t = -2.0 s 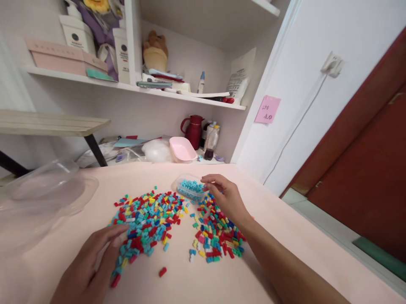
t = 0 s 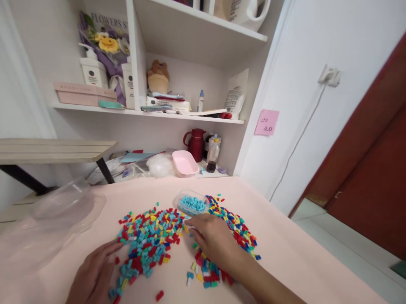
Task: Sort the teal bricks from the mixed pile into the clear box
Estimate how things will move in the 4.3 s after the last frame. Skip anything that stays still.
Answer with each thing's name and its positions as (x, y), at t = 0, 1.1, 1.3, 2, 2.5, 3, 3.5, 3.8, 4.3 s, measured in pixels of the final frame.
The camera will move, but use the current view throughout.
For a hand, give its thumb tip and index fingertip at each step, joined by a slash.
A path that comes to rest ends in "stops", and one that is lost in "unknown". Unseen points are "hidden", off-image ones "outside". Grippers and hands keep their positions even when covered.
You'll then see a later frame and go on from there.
teal brick: hidden hidden hidden hidden hidden hidden (179, 248) (179, 246) (206, 197)
left hand: (112, 260)/(119, 248) (154, 265)/(147, 237) (145, 232)/(141, 213) (126, 230)/(129, 223) (129, 229)/(134, 222) (132, 231)/(135, 223) (132, 232)/(136, 226) stops
right hand: (194, 228)/(184, 225) (178, 255)/(169, 260) (173, 272)/(164, 278) (183, 248)/(173, 244) (180, 267)/(162, 252) (188, 246)/(171, 240) (187, 242)/(176, 242) (184, 247)/(178, 252) (212, 199)/(207, 193)

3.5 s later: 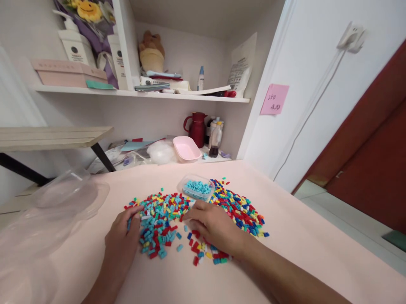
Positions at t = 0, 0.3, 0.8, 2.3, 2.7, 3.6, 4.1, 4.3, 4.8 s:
teal brick: (186, 228) (186, 227) (211, 179) hidden hidden hidden hidden hidden hidden
teal brick: (180, 247) (180, 247) (180, 247) (205, 192) hidden hidden hidden hidden hidden
right hand: (194, 222)/(183, 223) (191, 227)/(185, 232) (218, 180)/(212, 175) (207, 195)/(203, 194) (214, 186)/(207, 181) (179, 252)/(166, 234) (177, 262)/(173, 248) (188, 246)/(181, 245) (187, 295)/(195, 270)

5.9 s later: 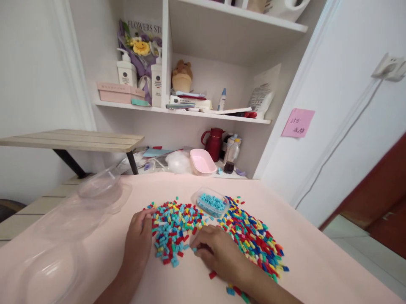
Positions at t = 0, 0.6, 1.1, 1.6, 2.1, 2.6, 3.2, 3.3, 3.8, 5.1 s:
teal brick: (194, 249) (231, 190) hidden hidden hidden hidden hidden hidden hidden hidden
right hand: (201, 251)/(192, 252) (233, 195)/(229, 188) (232, 201)/(222, 193) (188, 267)/(167, 264) (199, 245)/(187, 243) (199, 249)/(188, 246) (228, 200)/(224, 197) (230, 198)/(227, 194) (201, 246)/(193, 247) (196, 258)/(193, 260)

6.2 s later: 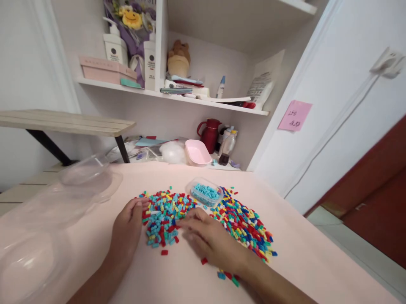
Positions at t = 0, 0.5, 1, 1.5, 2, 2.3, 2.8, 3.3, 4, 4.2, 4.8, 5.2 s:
teal brick: hidden (189, 235) (195, 221) hidden hidden hidden hidden hidden hidden hidden hidden hidden
teal brick: hidden (188, 239) (188, 239) (188, 239) (188, 239) (189, 240) (191, 238) (197, 238) hidden hidden hidden hidden
right hand: (192, 235)/(176, 229) (197, 234)/(186, 235) (204, 223)/(196, 223) (222, 191)/(217, 187) (198, 238)/(187, 239) (196, 239)/(184, 237) (197, 241)/(191, 240) (200, 236)/(197, 235) (204, 219)/(193, 216) (177, 280)/(162, 251) (199, 223)/(189, 223) (199, 239)/(187, 235)

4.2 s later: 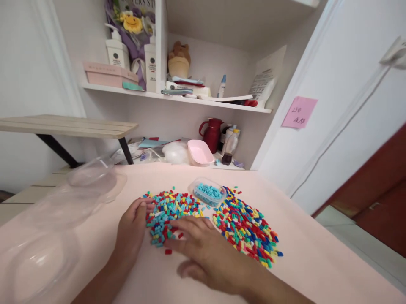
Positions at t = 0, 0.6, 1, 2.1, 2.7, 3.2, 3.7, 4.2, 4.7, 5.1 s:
teal brick: hidden hidden (195, 235) (206, 208) hidden hidden hidden hidden hidden hidden
teal brick: hidden hidden hidden (200, 231) (200, 231) (199, 232) (205, 208) hidden hidden hidden
right hand: (180, 278)/(166, 249) (202, 222)/(191, 222) (202, 238)/(190, 235) (211, 208)/(205, 207) (218, 197)/(210, 192) (201, 239)/(200, 233) (209, 209)/(212, 213) (224, 190)/(224, 182) (198, 231)/(185, 230) (203, 233)/(192, 234)

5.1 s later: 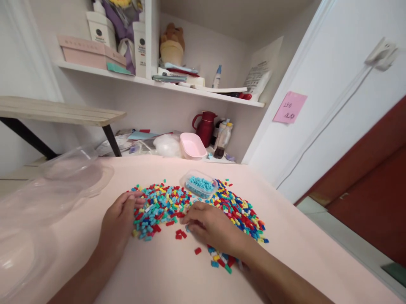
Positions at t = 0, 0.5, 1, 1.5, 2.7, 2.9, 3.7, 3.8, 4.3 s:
left hand: (136, 196)/(141, 196) (136, 196)/(141, 196) (136, 196)/(140, 196) (135, 196)/(140, 196) (130, 192)/(134, 190) (129, 190)/(133, 188) (129, 190)/(134, 189) (130, 191)/(134, 190) (132, 193)/(137, 192)
right hand: (194, 225)/(182, 227) (197, 230)/(188, 233) (217, 180)/(214, 177) (205, 195)/(198, 195) (192, 225)/(186, 229) (194, 224)/(189, 229) (191, 221)/(178, 215) (187, 226)/(172, 218) (188, 229)/(170, 218)

